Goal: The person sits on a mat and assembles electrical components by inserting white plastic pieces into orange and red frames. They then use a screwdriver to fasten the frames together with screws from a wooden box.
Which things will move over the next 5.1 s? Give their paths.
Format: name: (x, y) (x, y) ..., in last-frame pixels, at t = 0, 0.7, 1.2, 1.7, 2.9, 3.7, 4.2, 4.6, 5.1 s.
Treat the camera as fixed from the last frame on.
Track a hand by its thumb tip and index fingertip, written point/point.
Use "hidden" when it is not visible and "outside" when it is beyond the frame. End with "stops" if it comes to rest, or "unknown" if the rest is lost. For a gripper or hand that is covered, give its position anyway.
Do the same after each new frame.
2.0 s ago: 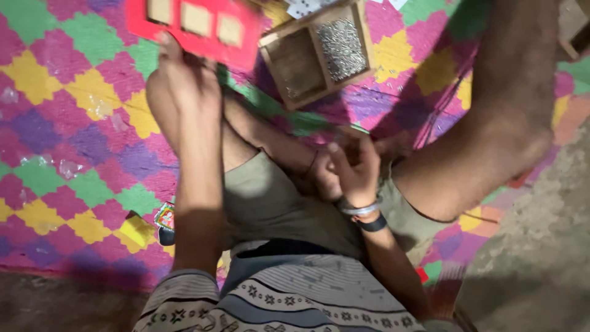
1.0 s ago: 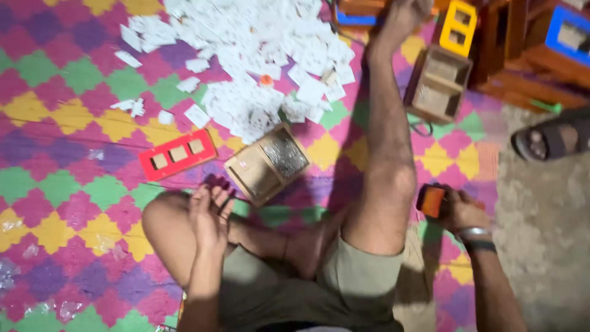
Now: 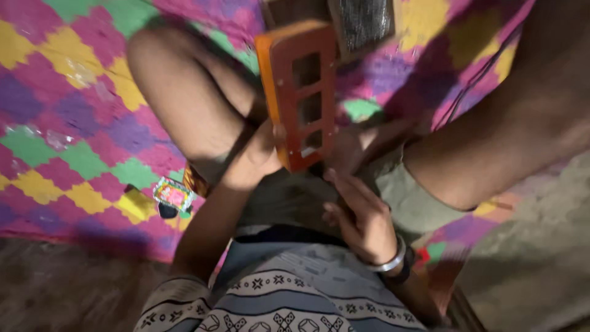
orange switch box with brown faceplate: (300, 95) (311, 124) (309, 132) (307, 135) (307, 157) (306, 155) (312, 158) stops
small screwdriver: (336, 192) (323, 201) (321, 202) (322, 207) (320, 220) (303, 207) (322, 203) (327, 200) (332, 208)
left hand: (276, 133)/(321, 101) (283, 136)/(331, 134) (280, 127)/(325, 126) (285, 142)/(324, 131) (300, 186)/(304, 167) (301, 171)/(316, 162) (310, 162)/(323, 160) (319, 152)/(330, 161) (304, 158)/(323, 160)
right hand: (335, 202)/(334, 170) (315, 203)/(312, 179) (320, 208)/(314, 184) (322, 211)/(313, 189) (312, 221)/(309, 213) (312, 212)/(301, 202) (311, 200)/(326, 189) (324, 194)/(331, 183) (329, 212)/(323, 197)

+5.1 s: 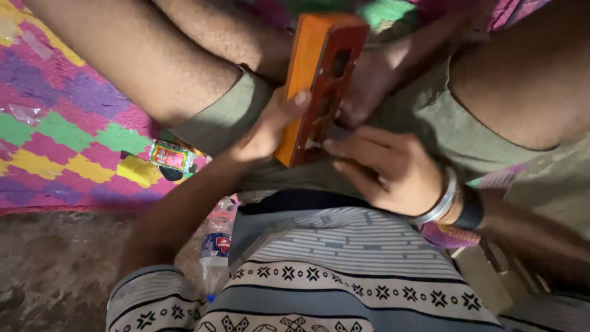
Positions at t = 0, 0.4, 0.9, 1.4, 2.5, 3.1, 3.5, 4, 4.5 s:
orange switch box with brown faceplate: (319, 85) (319, 91) (318, 94) (319, 94) (316, 93) (312, 90) (313, 87) (312, 93) (305, 84)
small screwdriver: (346, 159) (338, 168) (331, 172) (334, 169) (334, 156) (336, 171) (335, 171) (332, 178) (315, 162)
left hand: (302, 96)/(331, 92) (299, 113)/(330, 98) (303, 120)/(328, 104) (302, 130)/(323, 108) (305, 101)/(326, 97) (289, 102)/(327, 96) (294, 115)/(328, 97) (300, 138)/(310, 105) (308, 124)/(313, 91)
right hand: (341, 164)/(332, 145) (326, 174)/(314, 160) (330, 170)/(312, 165) (326, 174)/(313, 167) (322, 156)/(329, 151) (330, 178)/(318, 160) (328, 176)/(316, 161) (322, 183)/(314, 166) (327, 171)/(310, 155)

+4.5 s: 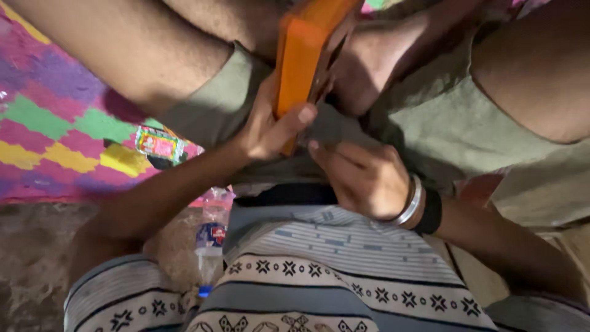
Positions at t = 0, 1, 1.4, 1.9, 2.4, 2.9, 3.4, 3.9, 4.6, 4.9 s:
orange switch box with brown faceplate: (309, 65) (310, 67) (309, 86) (292, 66) (300, 66) (308, 70) (302, 65) (292, 61) (283, 45) (272, 59)
small screwdriver: (319, 153) (336, 133) (323, 130) (351, 168) (329, 173) (327, 175) (309, 154) (325, 132) (330, 109) (326, 159)
left hand: (313, 112)/(317, 72) (301, 43)/(338, 59) (299, 47)/(335, 86) (267, 85)/(313, 56) (274, 96)/(311, 66) (284, 110)/(317, 88) (290, 103)/(321, 84) (284, 44)/(319, 48) (263, 28)/(312, 28) (264, 88)/(299, 54)
right hand: (332, 163)/(314, 146) (319, 129)/(335, 102) (321, 121)/(315, 101) (342, 169)/(328, 151) (316, 171)/(304, 154) (317, 171)/(306, 163) (317, 156)/(312, 149) (306, 130)/(324, 102) (335, 123)/(324, 108) (328, 164)/(311, 148)

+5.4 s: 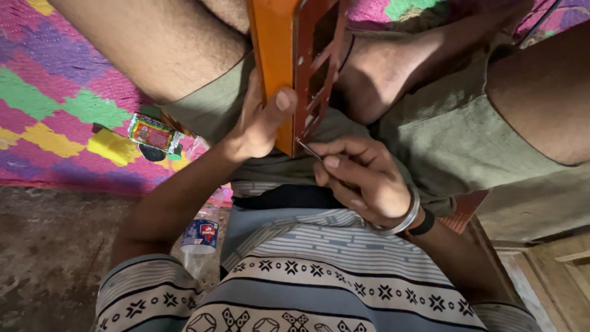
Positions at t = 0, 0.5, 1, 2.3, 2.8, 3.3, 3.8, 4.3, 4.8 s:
orange switch box with brown faceplate: (297, 60) (299, 58) (296, 56) (286, 59) (289, 59) (304, 58) (317, 63) (304, 49) (303, 54)
small screwdriver: (328, 166) (327, 161) (334, 153) (330, 156) (315, 135) (331, 127) (335, 118) (336, 139) (324, 151)
left hand: (287, 97)/(305, 75) (295, 101)/(302, 81) (297, 90)/(305, 67) (297, 105)/(302, 60) (287, 85)/(309, 48) (294, 47)/(327, 41) (311, 28)/(347, 62) (259, 30)/(331, 35) (260, 63)/(333, 47)
right hand: (336, 159)/(313, 148) (333, 157)/(314, 147) (323, 152)/(317, 140) (317, 153)/(315, 148) (315, 133)/(322, 131) (328, 120)/(352, 100) (326, 102)/(336, 82) (329, 144)/(313, 124) (329, 147)/(306, 135)

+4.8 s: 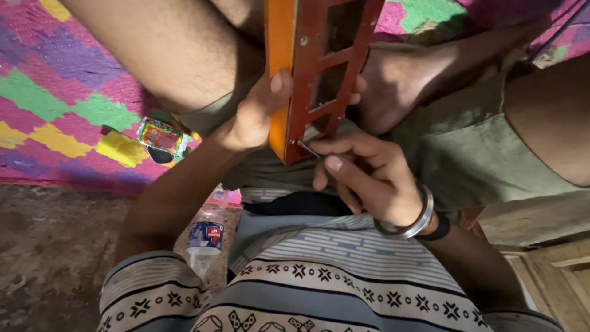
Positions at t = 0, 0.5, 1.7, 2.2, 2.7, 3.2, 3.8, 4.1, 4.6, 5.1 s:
orange switch box with brown faceplate: (315, 70) (323, 72) (312, 66) (315, 68) (316, 52) (314, 65) (319, 66) (319, 66) (320, 56) (309, 53)
small screwdriver: (332, 164) (335, 163) (315, 147) (345, 139) (359, 137) (347, 164) (347, 164) (348, 162) (335, 155) (347, 134)
left hand: (274, 82)/(344, 62) (287, 84)/(347, 65) (301, 88)/(332, 64) (313, 59)/(337, 58) (310, 45)/(342, 40) (310, 82)/(336, 47) (313, 95)/(337, 52) (311, 99)/(334, 56) (325, 98)/(325, 31) (308, 51)/(333, 45)
right hand: (337, 160)/(314, 147) (338, 162)/(317, 149) (329, 152)/(314, 141) (325, 136)/(354, 116) (373, 146)/(349, 124) (337, 168)/(327, 148) (341, 169)/(329, 150) (341, 169)/(328, 151) (336, 160)/(328, 150) (332, 117)/(354, 115)

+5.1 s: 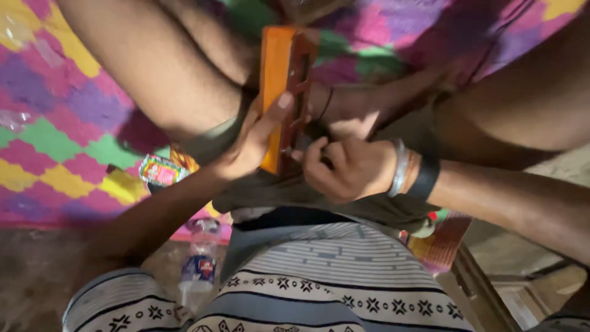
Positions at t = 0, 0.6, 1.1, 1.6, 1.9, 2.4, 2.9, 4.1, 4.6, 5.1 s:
orange switch box with brown faceplate: (286, 97) (287, 80) (278, 77) (283, 84) (284, 84) (287, 86) (284, 85) (292, 89) (279, 80) (263, 70)
small screwdriver: (321, 158) (310, 136) (322, 154) (314, 161) (315, 161) (312, 164) (312, 160) (314, 161) (300, 146) (313, 143)
left hand: (284, 95)/(306, 91) (272, 56)/(307, 73) (259, 82)/(297, 69) (259, 90)/(303, 79) (260, 96)/(303, 79) (265, 102)/(300, 77) (261, 97)/(303, 76) (283, 113)/(308, 78) (268, 84)/(294, 71) (239, 64)/(287, 61)
right hand: (307, 145)/(324, 142) (314, 134)/(304, 123) (312, 159)/(296, 143) (312, 157)/(291, 151) (316, 156)/(292, 150) (314, 157)/(291, 153) (312, 152)/(290, 150) (302, 164)/(291, 155) (307, 149)/(307, 142) (320, 155)/(299, 138)

